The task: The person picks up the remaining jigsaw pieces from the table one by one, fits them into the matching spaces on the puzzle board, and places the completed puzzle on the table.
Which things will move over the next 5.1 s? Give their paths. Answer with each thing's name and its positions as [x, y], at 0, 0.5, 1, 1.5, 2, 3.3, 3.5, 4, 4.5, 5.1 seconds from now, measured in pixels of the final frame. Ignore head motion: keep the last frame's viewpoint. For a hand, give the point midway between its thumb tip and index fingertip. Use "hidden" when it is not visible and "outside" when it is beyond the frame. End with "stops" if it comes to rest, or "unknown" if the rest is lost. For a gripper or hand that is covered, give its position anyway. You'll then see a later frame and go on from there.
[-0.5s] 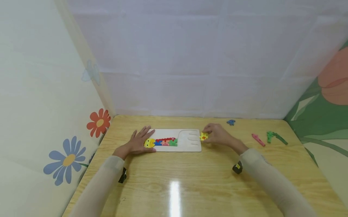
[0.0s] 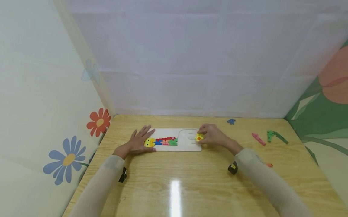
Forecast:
yellow jigsaw piece with orange spot: [200, 137] [194, 139] [189, 139] [185, 139] [183, 140] stops
right hand: [192, 139] [187, 140] [182, 140] [178, 140] [176, 141] [173, 142] stops

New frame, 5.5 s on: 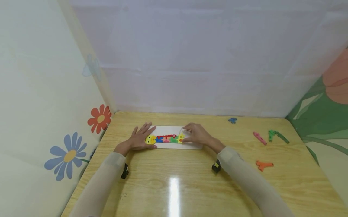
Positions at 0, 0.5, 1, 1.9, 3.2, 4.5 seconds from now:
right hand: [176, 135] [181, 133] [187, 131] [197, 127] [214, 123] [223, 121]

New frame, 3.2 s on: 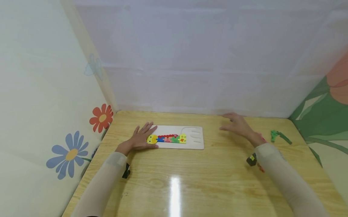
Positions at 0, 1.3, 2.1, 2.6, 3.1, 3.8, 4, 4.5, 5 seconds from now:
right hand: [216, 123] [225, 121] [227, 121] stops

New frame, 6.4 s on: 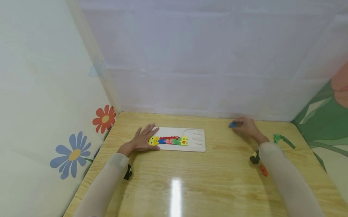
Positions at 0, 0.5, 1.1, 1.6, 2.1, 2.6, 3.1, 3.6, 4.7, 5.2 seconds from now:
small blue jigsaw piece: [233, 125] [230, 126] [226, 126] [222, 127] [218, 126] [214, 127] [209, 126] [204, 127] [193, 128] [190, 131]
right hand: [227, 126] [224, 126] [221, 126] [217, 127] [213, 126] [209, 127] [203, 127] [198, 127] [187, 129] [184, 131]

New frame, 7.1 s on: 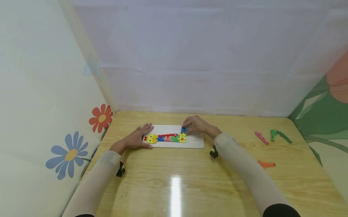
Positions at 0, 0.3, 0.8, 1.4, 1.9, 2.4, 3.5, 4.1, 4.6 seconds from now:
right hand: [178, 131] [178, 131] [178, 131] [179, 131] [181, 130] [187, 129] [207, 131] [221, 131] [232, 130]

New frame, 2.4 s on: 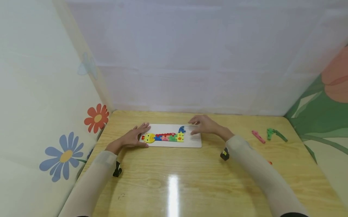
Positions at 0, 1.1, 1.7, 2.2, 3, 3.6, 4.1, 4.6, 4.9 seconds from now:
right hand: [184, 129] [204, 130] [218, 131] [229, 130] [243, 130] [249, 133] [250, 135] stops

